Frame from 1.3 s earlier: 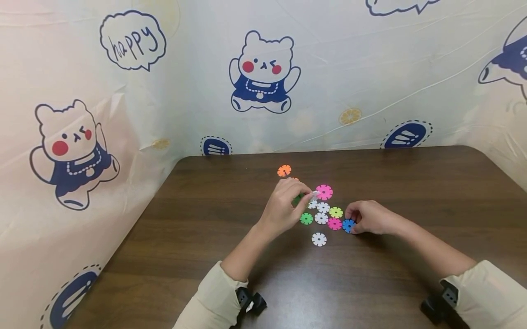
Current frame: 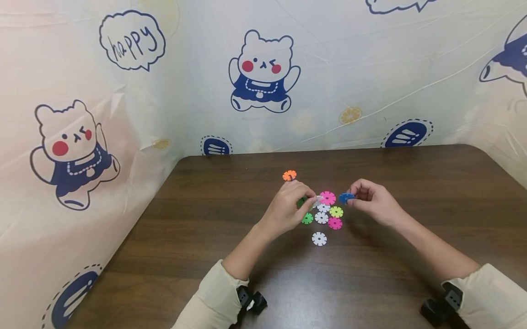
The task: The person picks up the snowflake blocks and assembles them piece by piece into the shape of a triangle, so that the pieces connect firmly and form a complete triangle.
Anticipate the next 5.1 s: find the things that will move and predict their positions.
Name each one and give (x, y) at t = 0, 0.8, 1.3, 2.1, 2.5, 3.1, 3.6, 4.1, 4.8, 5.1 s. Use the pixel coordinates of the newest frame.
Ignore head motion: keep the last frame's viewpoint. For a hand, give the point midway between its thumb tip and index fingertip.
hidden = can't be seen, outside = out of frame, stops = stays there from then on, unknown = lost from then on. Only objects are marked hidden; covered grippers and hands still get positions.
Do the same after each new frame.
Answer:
multicolored snowflake block chain: (303, 200) (305, 202) (304, 203) (305, 204) (310, 212) (313, 213) (308, 207) (302, 206) stops
blue snowflake block: (346, 197) (342, 198) (339, 198) (337, 199) (336, 203) (328, 202) (317, 198) (312, 196) stops
right hand: (342, 199) (338, 199) (334, 199) (334, 204) (332, 205) (323, 202) (326, 203) (330, 211) (330, 211) (333, 207)

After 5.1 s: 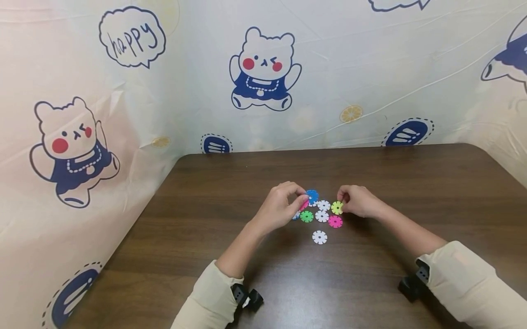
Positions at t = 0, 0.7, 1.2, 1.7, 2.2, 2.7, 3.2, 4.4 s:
multicolored snowflake block chain: (303, 205) (306, 207) (310, 209) (310, 209) (306, 206) (304, 204) (304, 204) (293, 200)
yellow snowflake block: (337, 207) (335, 196) (332, 191) (328, 193) (327, 195) (324, 196) (323, 197) (313, 193)
right hand: (334, 206) (334, 195) (329, 191) (325, 192) (323, 196) (319, 196) (319, 197) (326, 219)

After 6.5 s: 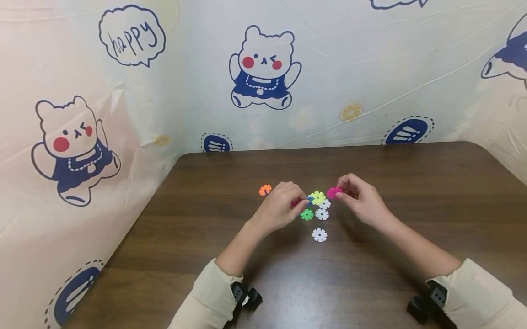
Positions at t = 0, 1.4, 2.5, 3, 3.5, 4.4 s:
multicolored snowflake block chain: (296, 202) (304, 207) (295, 206) (296, 207) (281, 194) (273, 178)
blue snowflake block: (310, 198) (312, 203) (314, 198) (316, 198) (299, 188) (288, 168)
yellow snowflake block: (318, 197) (322, 199) (326, 193) (326, 193) (308, 183) (294, 161)
pink snowflake block: (333, 193) (333, 195) (336, 189) (338, 188) (319, 181) (300, 158)
left hand: (300, 204) (301, 201) (263, 179) (263, 179) (246, 162) (240, 159)
right hand: (330, 192) (326, 194) (332, 189) (333, 189) (327, 181) (315, 200)

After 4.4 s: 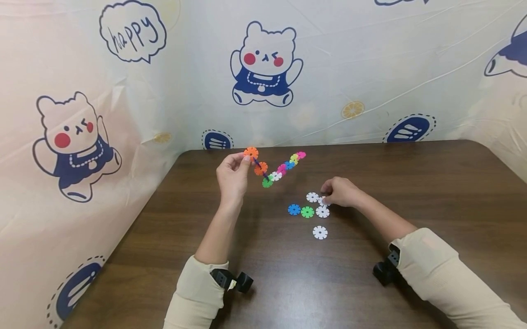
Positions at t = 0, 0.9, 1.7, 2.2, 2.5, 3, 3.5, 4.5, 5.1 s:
multicolored snowflake block chain: (274, 175) (274, 174) (290, 180) (306, 187) (311, 186) (312, 187) (310, 189) (294, 182) (287, 181)
blue snowflake block: (289, 165) (289, 163) (306, 170) (323, 182) (329, 183) (332, 184) (328, 186) (309, 176) (300, 175)
yellow snowflake block: (295, 159) (294, 156) (313, 165) (330, 180) (335, 180) (335, 182) (334, 184) (315, 171) (307, 170)
pink snowflake block: (301, 155) (300, 152) (319, 161) (337, 180) hidden hidden hidden (321, 169) (312, 168)
white snowflake block: (324, 201) (326, 196) (330, 175) (322, 162) (320, 162) (317, 166) (315, 167) (296, 156) (287, 154)
left hand: (241, 156) (241, 155) (264, 158) (289, 166) (296, 168) (300, 173) (297, 173) (278, 164) (270, 162)
right hand: (316, 198) (322, 193) (326, 173) (319, 161) (317, 159) (314, 165) (313, 165) (316, 199) (316, 210)

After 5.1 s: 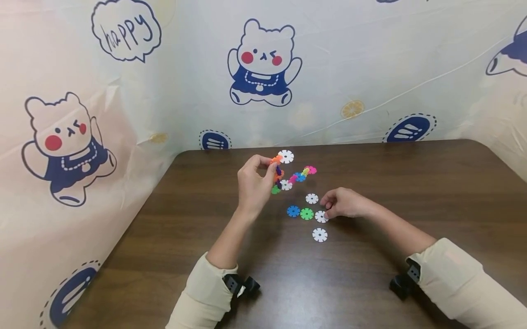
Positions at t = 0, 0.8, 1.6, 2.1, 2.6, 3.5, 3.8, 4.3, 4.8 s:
multicolored snowflake block chain: (286, 184) (289, 185) (306, 193) (308, 196) (310, 198) (309, 200) (308, 202) (303, 207) (294, 203)
blue snowflake block: (300, 177) (304, 179) (322, 190) (325, 193) (327, 197) (326, 200) (325, 203) (322, 206) (312, 199)
yellow snowflake block: (306, 172) (310, 173) (330, 186) (333, 191) (335, 194) (334, 197) (333, 201) (330, 203) (320, 195)
pink snowflake block: (312, 170) (316, 171) (337, 185) (340, 190) (342, 193) (342, 197) (341, 201) (337, 204) (328, 194)
white snowflake block: (286, 156) (290, 158) (311, 167) (314, 170) (314, 172) (314, 172) (313, 174) (306, 179) (291, 175)
white snowflake block: (321, 217) (322, 204) (327, 166) (328, 167) (327, 169) (327, 169) (326, 170) (319, 175) (305, 168)
left hand: (268, 164) (272, 165) (293, 174) (295, 176) (296, 178) (295, 176) (294, 172) (308, 176) (293, 171)
right hand: (316, 212) (318, 202) (324, 165) (324, 166) (321, 169) (320, 169) (319, 170) (313, 174) (313, 178)

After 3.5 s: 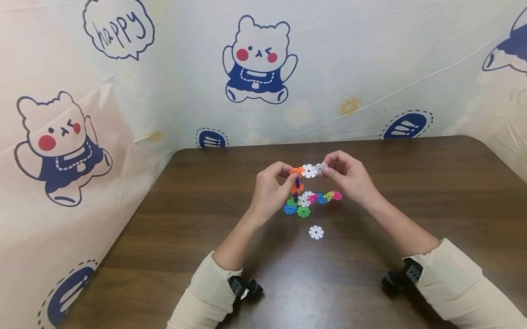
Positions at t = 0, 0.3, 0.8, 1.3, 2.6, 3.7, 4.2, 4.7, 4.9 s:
multicolored snowflake block chain: (304, 198) (303, 201) (298, 205) (289, 202) (255, 196) (263, 197) (276, 201) (291, 200) (293, 199)
blue snowflake block: (321, 198) (320, 202) (317, 205) (307, 197) (271, 189) (279, 191) (289, 198) (299, 199) (300, 198)
yellow snowflake block: (329, 196) (328, 199) (325, 202) (315, 194) (277, 184) (287, 187) (297, 194) (305, 196) (307, 195)
pink snowflake block: (337, 196) (336, 199) (332, 202) (323, 193) (284, 181) (293, 184) (304, 192) (313, 195) (313, 193)
white snowflake block: (309, 171) (309, 172) (301, 178) (286, 174) (245, 169) (255, 170) (273, 177) (287, 181) (289, 181)
white snowflake block: (321, 168) (320, 169) (313, 174) (299, 167) (257, 161) (268, 162) (286, 171) (299, 175) (301, 176)
green snowflake block: (303, 211) (303, 211) (303, 211) (303, 211) (302, 212) (305, 192) (310, 174) stops
left hand: (290, 175) (289, 170) (303, 175) (288, 169) (246, 161) (257, 164) (275, 173) (289, 179) (292, 180)
right hand: (315, 167) (315, 169) (308, 172) (308, 177) (298, 213) (302, 189) (308, 172) stops

